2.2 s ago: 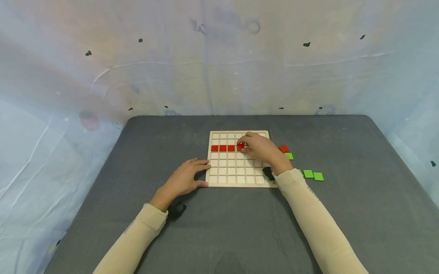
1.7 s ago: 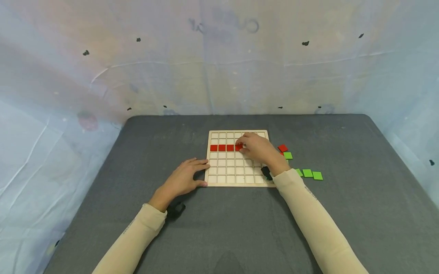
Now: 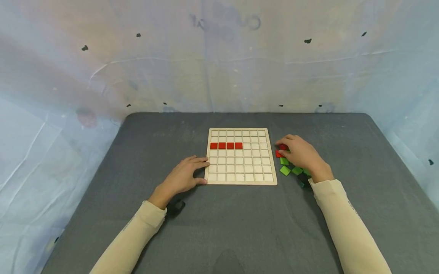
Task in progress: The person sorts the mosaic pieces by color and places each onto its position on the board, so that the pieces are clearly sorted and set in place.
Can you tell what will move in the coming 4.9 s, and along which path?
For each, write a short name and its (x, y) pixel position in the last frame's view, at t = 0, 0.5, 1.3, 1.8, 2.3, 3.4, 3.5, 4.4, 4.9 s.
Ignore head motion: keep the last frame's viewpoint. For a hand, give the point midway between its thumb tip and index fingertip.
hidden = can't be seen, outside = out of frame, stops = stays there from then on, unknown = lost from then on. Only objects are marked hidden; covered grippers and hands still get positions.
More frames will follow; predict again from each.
red square tile: (279, 154) (279, 153) (279, 153) (280, 152) (280, 152) (279, 149) (279, 149) (268, 149) (257, 144)
right hand: (275, 149) (276, 154) (277, 154) (278, 155) (278, 153) (276, 150) (276, 150) (264, 152) (254, 146)

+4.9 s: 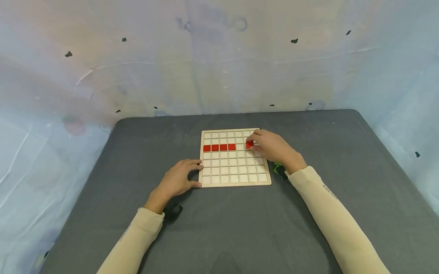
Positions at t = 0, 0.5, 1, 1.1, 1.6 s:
red square tile: (250, 145) (240, 142) stops
right hand: (247, 147) (237, 145) stops

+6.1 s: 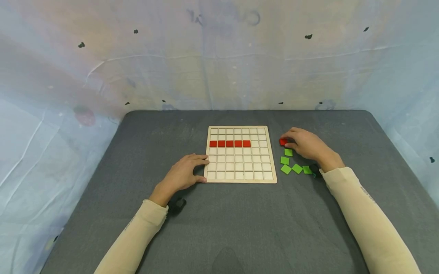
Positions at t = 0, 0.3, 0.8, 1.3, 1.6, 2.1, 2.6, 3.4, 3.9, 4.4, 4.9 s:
red square tile: (283, 142) (284, 142) (282, 140) (277, 140) (273, 140) (263, 140) (255, 140) stops
right hand: (281, 143) (281, 143) (281, 142) (275, 141) (271, 141) (260, 142) (252, 143) (251, 145) (252, 145) (253, 145) (281, 153)

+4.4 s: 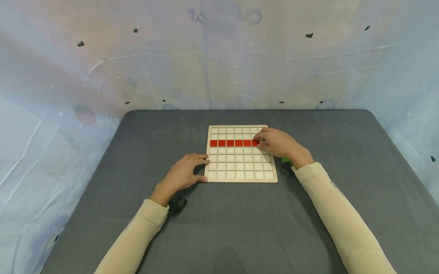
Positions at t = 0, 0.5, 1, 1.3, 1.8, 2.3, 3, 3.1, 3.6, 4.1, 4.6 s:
green square tile: hidden hidden hidden (318, 171) (318, 170) (317, 167) (305, 164) (303, 163) (292, 162) (279, 161) (263, 156)
right hand: (254, 144) (282, 152) (309, 168) (312, 173) (315, 173) (313, 169) (302, 167) (300, 167) (288, 164) (276, 164) (260, 159)

